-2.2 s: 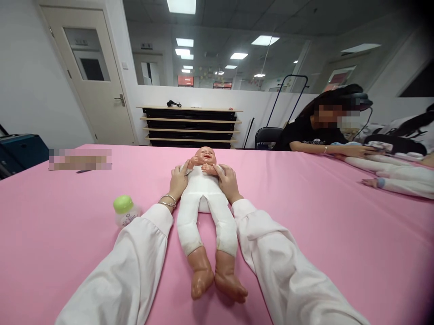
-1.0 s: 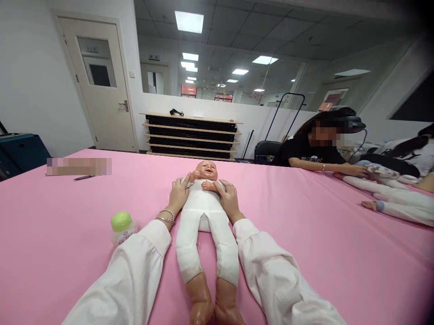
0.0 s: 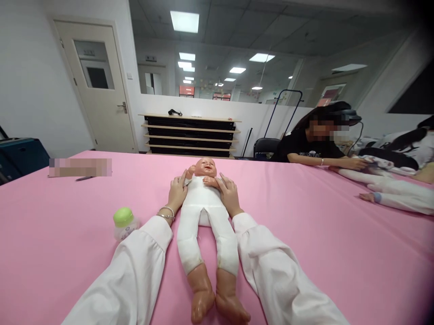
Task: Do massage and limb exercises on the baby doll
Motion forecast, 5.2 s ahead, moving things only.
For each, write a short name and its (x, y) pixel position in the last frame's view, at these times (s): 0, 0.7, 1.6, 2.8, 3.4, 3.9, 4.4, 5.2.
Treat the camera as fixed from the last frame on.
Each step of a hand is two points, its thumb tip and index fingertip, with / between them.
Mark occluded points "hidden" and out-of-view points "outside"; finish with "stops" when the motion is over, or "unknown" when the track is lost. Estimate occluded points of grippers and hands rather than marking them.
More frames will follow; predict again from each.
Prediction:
left hand: (184, 186)/(185, 170) (184, 186)/(184, 169) (184, 186)/(187, 170) (173, 180)/(155, 180) (185, 181)/(181, 167) (188, 184)/(197, 173) (189, 183)/(196, 173) (180, 181)/(165, 171)
right hand: (219, 185)/(215, 177) (219, 185)/(216, 177) (219, 185)/(214, 178) (249, 185)/(256, 183) (223, 184)/(220, 174) (214, 185)/(207, 181) (214, 184)/(212, 176) (231, 182)/(232, 173)

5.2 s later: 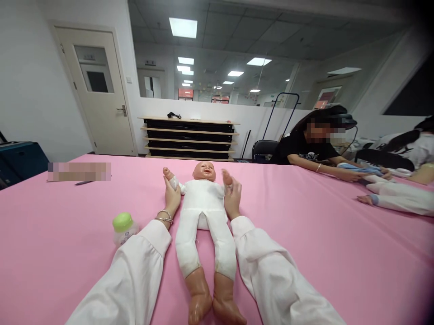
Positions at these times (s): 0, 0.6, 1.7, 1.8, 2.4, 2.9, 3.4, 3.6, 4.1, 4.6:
left hand: (179, 185)/(164, 175) (185, 188)/(193, 176) (185, 187)/(193, 177) (185, 187)/(193, 177) (174, 183)/(160, 177) (184, 185)/(181, 171) (185, 186)/(191, 174) stops
right hand: (229, 185)/(231, 177) (214, 189)/(207, 184) (213, 189)/(208, 182) (213, 190)/(208, 183) (247, 186)/(252, 184) (217, 189)/(210, 180) (214, 190)/(206, 184) stops

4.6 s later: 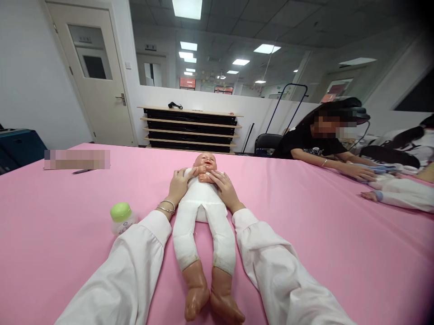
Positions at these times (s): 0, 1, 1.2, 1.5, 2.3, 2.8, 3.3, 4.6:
baby doll with white cloth body: (202, 200) (203, 200) (202, 200) (203, 200) (211, 201) (208, 201) stops
left hand: (187, 177)/(195, 168) (174, 177)/(157, 171) (174, 177)/(157, 170) (174, 177)/(157, 169) (178, 175)/(162, 169) (174, 176)/(156, 170) (180, 173)/(163, 162) (178, 175)/(163, 164)
right hand: (217, 183)/(208, 175) (247, 178)/(248, 177) (245, 178)/(249, 177) (238, 179)/(249, 177) (240, 180)/(254, 179) (246, 178)/(257, 181) (232, 178)/(237, 166) (243, 178)/(252, 177)

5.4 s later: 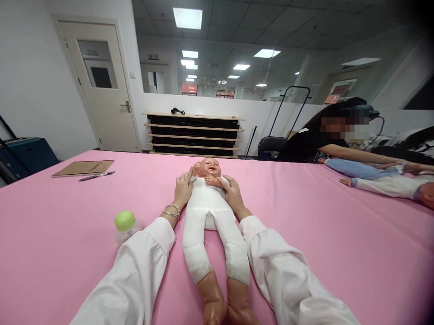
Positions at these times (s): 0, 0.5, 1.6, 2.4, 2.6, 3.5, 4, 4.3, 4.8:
left hand: (191, 181)/(191, 168) (190, 182)/(185, 168) (189, 182)/(184, 169) (178, 182)/(163, 174) (175, 182)/(157, 178) (190, 183)/(196, 171) (176, 179)/(161, 176) (175, 179)/(160, 176) (174, 182)/(157, 179)
right hand: (224, 186)/(217, 178) (241, 184)/(249, 177) (227, 187)/(224, 178) (244, 184)/(236, 184) (252, 185)/(254, 180) (220, 183)/(215, 175) (250, 182)/(259, 178) (254, 183)/(261, 179) (237, 180)/(240, 172)

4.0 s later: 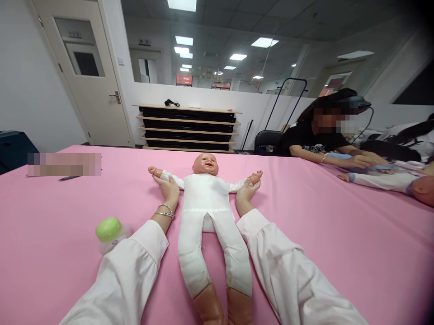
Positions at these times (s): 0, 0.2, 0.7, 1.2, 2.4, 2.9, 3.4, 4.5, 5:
left hand: (169, 176)/(153, 173) (169, 176)/(152, 173) (168, 180)/(149, 177) (167, 179)/(148, 175) (165, 178)/(148, 177) (162, 178)/(145, 179) (177, 176)/(161, 165) (172, 176)/(156, 174) (167, 176)/(152, 174)
right hand: (249, 178)/(258, 175) (253, 179)/(260, 175) (236, 177)/(239, 169) (233, 178)/(240, 168) (250, 183)/(264, 183) unknown

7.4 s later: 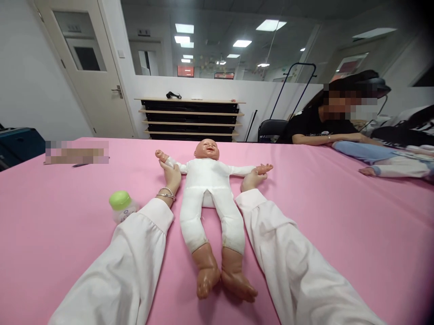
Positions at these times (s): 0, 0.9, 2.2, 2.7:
left hand: (175, 165)/(159, 159) (190, 165)/(196, 153) (167, 163)/(151, 161) (172, 164)/(155, 159)
right hand: (256, 170)/(264, 167) (215, 166)/(210, 161) (252, 241)/(256, 215) (240, 297)/(236, 263)

